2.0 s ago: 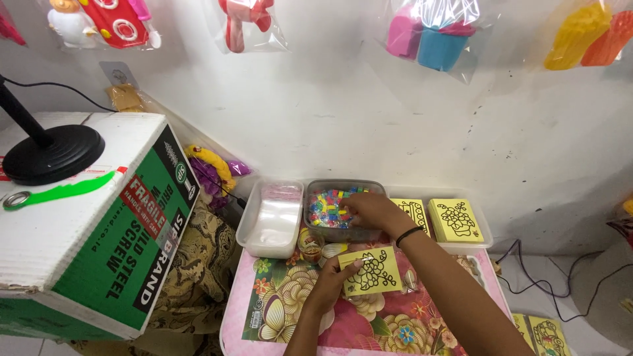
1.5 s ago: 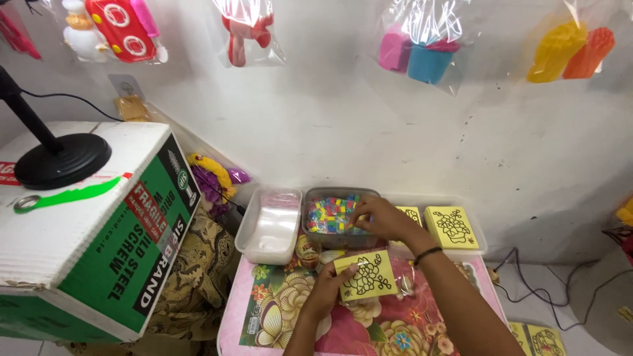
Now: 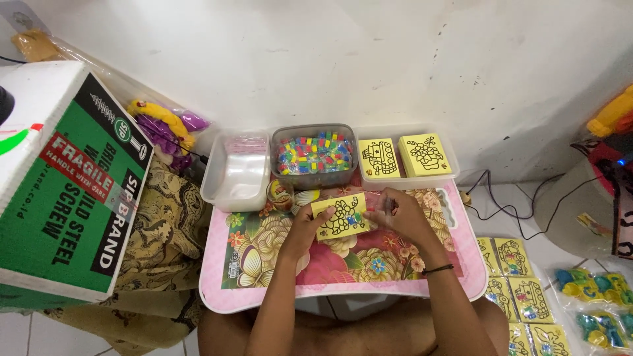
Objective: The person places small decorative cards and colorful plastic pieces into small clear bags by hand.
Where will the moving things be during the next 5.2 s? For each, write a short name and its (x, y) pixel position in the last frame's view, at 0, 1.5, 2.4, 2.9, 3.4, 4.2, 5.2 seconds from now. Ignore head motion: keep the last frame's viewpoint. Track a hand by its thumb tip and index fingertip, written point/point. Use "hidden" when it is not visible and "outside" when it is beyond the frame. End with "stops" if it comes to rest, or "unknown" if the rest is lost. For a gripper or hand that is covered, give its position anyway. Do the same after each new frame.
small packet of colorful plastic pieces: (352, 221) (341, 229) (341, 227) (343, 227) (345, 228) (342, 224) (340, 224)
right hand: (368, 217)/(378, 211) (357, 233)/(356, 215) (353, 229)/(353, 216) (364, 233)/(362, 223) (356, 232)/(356, 213) (363, 212)/(367, 215) (364, 212)/(371, 212)

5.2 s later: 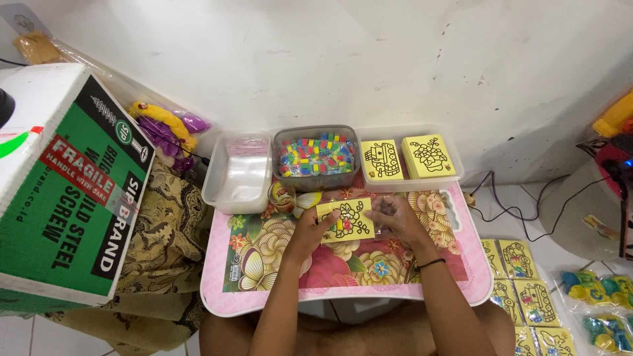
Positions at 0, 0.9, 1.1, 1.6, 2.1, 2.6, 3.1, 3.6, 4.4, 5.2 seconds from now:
right hand: (366, 214)/(373, 214) (391, 194)/(391, 201) (389, 195)/(390, 202) (398, 206)/(382, 199) (373, 209)/(370, 200) (362, 227)/(356, 221) (363, 225)/(360, 215) (365, 215)/(354, 203) (359, 220)/(358, 209) (360, 213)/(362, 207)

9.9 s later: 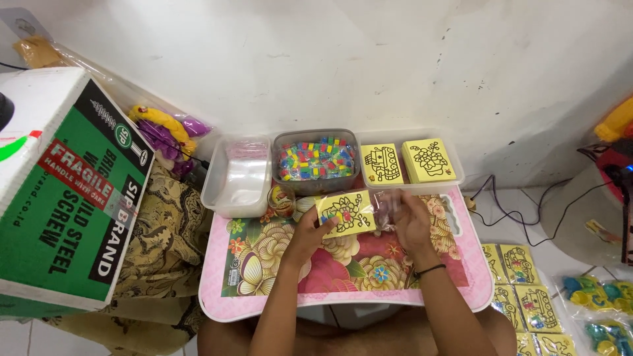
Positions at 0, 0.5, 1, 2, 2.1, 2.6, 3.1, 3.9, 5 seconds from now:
yellow picture card in a clear plastic bag: (346, 214) (343, 213) (344, 212) (366, 216) (364, 220) (354, 234) stops
small packet of colorful plastic pieces: (338, 218) (335, 217) (336, 217) (364, 231) (365, 232) (356, 245) stops
left hand: (337, 219)/(337, 212) (333, 216)/(334, 209) (336, 217)/(334, 214) (356, 223)/(351, 221) (342, 216)/(339, 207) (336, 214)/(327, 191) (335, 217)/(327, 196) (333, 216)/(331, 208) (327, 210)/(330, 206)
right hand: (407, 193)/(391, 194) (391, 199)/(390, 211) (394, 192)/(389, 202) (382, 204)/(380, 214) (380, 207)/(380, 215) (362, 220)/(371, 234) (362, 223)/(369, 234) (369, 216)/(374, 207) (367, 216)/(368, 204)

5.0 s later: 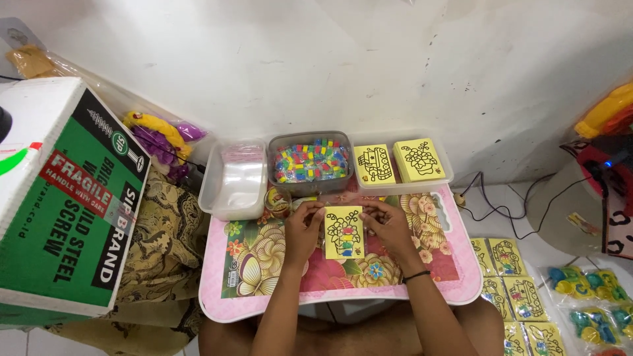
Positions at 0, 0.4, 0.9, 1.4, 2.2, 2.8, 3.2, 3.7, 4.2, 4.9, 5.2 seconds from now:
left hand: (321, 210)/(324, 205) (323, 209)/(325, 212) (325, 212)/(326, 208) (327, 211)/(329, 219) (321, 206)/(325, 216) (321, 206)/(326, 216) (322, 206)/(325, 219) (325, 210)/(326, 223) (317, 209)/(320, 218) (323, 208)/(323, 216) (322, 209)/(321, 213)

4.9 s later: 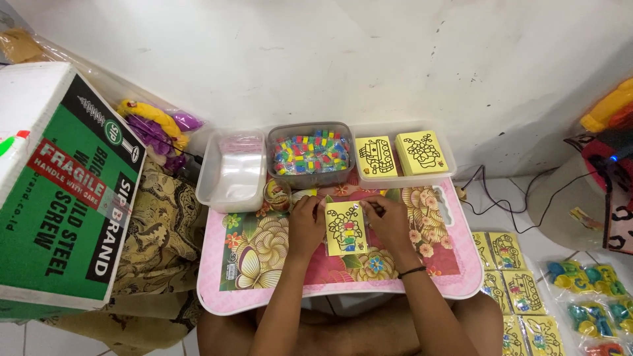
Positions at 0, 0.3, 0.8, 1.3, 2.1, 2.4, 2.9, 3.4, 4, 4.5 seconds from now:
left hand: (324, 202)/(323, 210) (323, 202)/(322, 206) (345, 220)/(343, 210) (341, 224)/(340, 199) (341, 224)/(339, 200) (341, 223)/(334, 197) (341, 232)/(332, 192) (344, 233)/(336, 194) (342, 230)/(342, 198) (333, 226)/(320, 192)
right hand: (362, 204)/(360, 203) (364, 205)/(365, 203) (346, 221)/(343, 207) (347, 226)/(345, 200) (345, 228)/(344, 203) (346, 222)/(354, 194) (351, 224)/(361, 190) (352, 225)/(361, 196) (355, 223)/(364, 199) (366, 219)/(368, 208)

